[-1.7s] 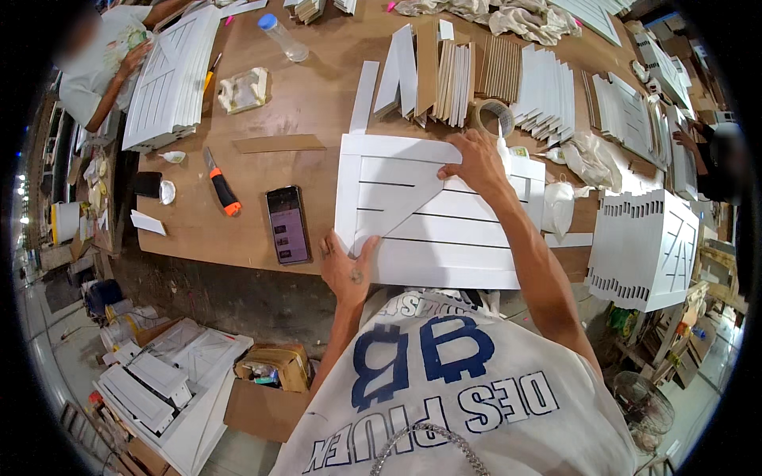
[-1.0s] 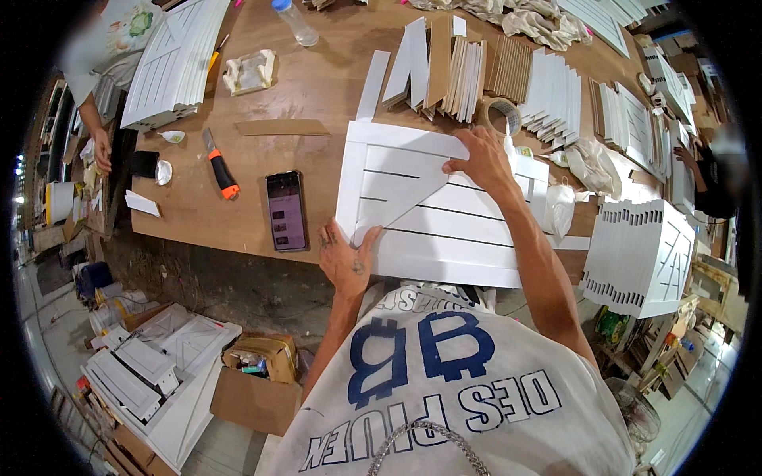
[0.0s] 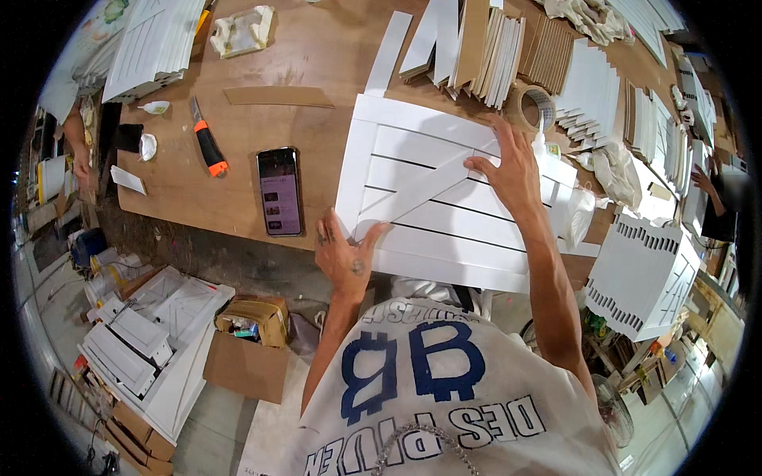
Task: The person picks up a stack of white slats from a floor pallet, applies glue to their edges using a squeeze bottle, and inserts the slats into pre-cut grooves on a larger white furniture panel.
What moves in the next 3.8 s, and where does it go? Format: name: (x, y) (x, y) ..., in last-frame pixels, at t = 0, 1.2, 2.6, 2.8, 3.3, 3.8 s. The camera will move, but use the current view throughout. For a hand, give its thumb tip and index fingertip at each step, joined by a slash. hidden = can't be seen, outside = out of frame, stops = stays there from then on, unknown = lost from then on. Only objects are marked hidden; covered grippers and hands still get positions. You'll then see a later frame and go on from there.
left hand: (386, 226)/(335, 207) (387, 222)/(335, 207) (437, 198)/(417, 104) (437, 192)/(414, 104) (425, 203)/(415, 107) (418, 203)/(413, 107)
right hand: (468, 161)/(493, 118) (454, 184)/(473, 158) (450, 176)/(483, 136) (450, 176)/(480, 136) (449, 178)/(476, 132) (466, 152)/(488, 131)

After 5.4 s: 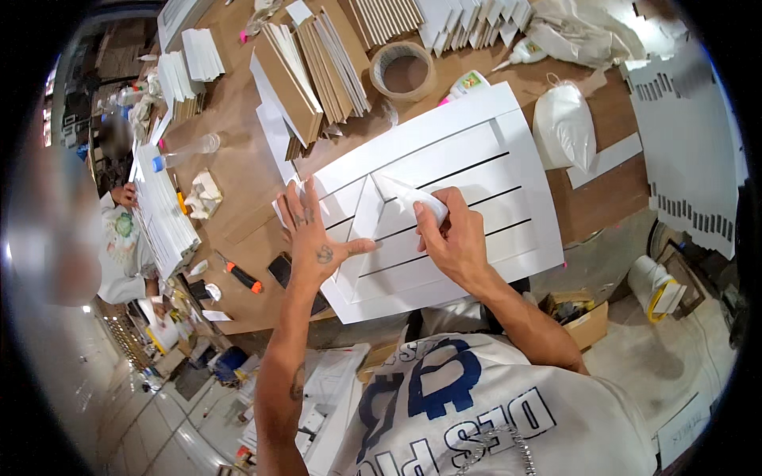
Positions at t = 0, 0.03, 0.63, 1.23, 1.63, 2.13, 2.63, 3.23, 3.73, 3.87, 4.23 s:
white squeeze glue bottle: (421, 203) (420, 202) (416, 201) (417, 202) (420, 207) (422, 210) (425, 214) (464, 208) (535, 67) (516, 46) (486, 44)
right hand: (418, 207)/(428, 207) (418, 208)/(427, 207) (410, 208)/(421, 207) (412, 208)/(425, 208) (415, 211)/(429, 213) (418, 215)/(430, 215) (421, 219)/(435, 220) (467, 206)/(464, 212) (534, 79)/(534, 76) (517, 60)/(524, 58) (487, 53)/(498, 43)

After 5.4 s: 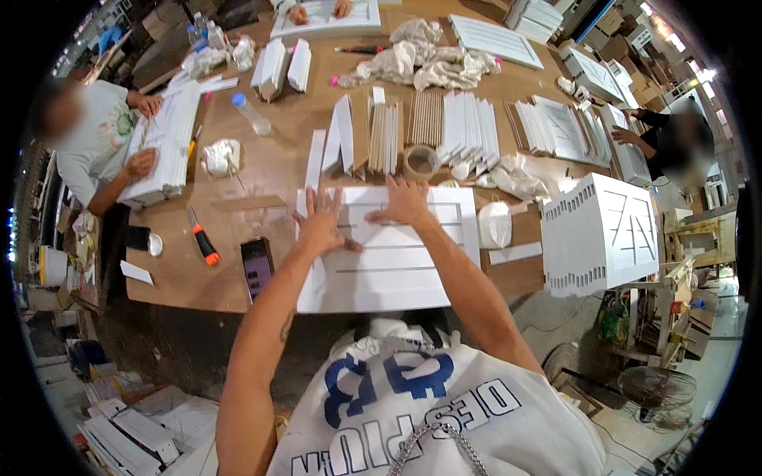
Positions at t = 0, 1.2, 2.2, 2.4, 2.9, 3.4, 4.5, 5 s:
left hand: (356, 255)/(334, 189) (342, 271)/(293, 234) (334, 266)/(295, 233) (334, 267)/(302, 240) (336, 271)/(301, 220) (361, 253)/(338, 183) (369, 250)/(339, 187) (369, 253)/(339, 190)
right hand: (368, 217)/(392, 182) (366, 220)/(390, 190) (360, 220)/(384, 191) (363, 220)/(386, 191) (363, 220)/(387, 189) (370, 221)/(393, 189) (440, 143)/(443, 145) (432, 127)/(440, 136)

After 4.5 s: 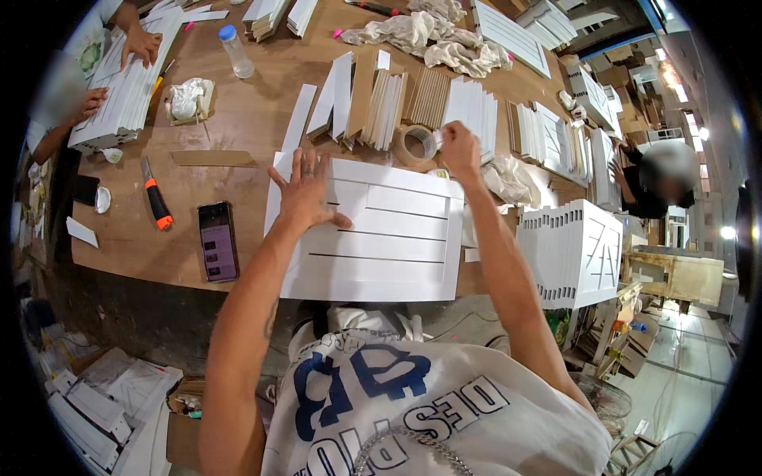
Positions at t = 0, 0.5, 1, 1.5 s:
right hand: (442, 129)/(443, 131) (428, 107)/(434, 118) (420, 108)/(429, 116) (430, 104)/(432, 109)

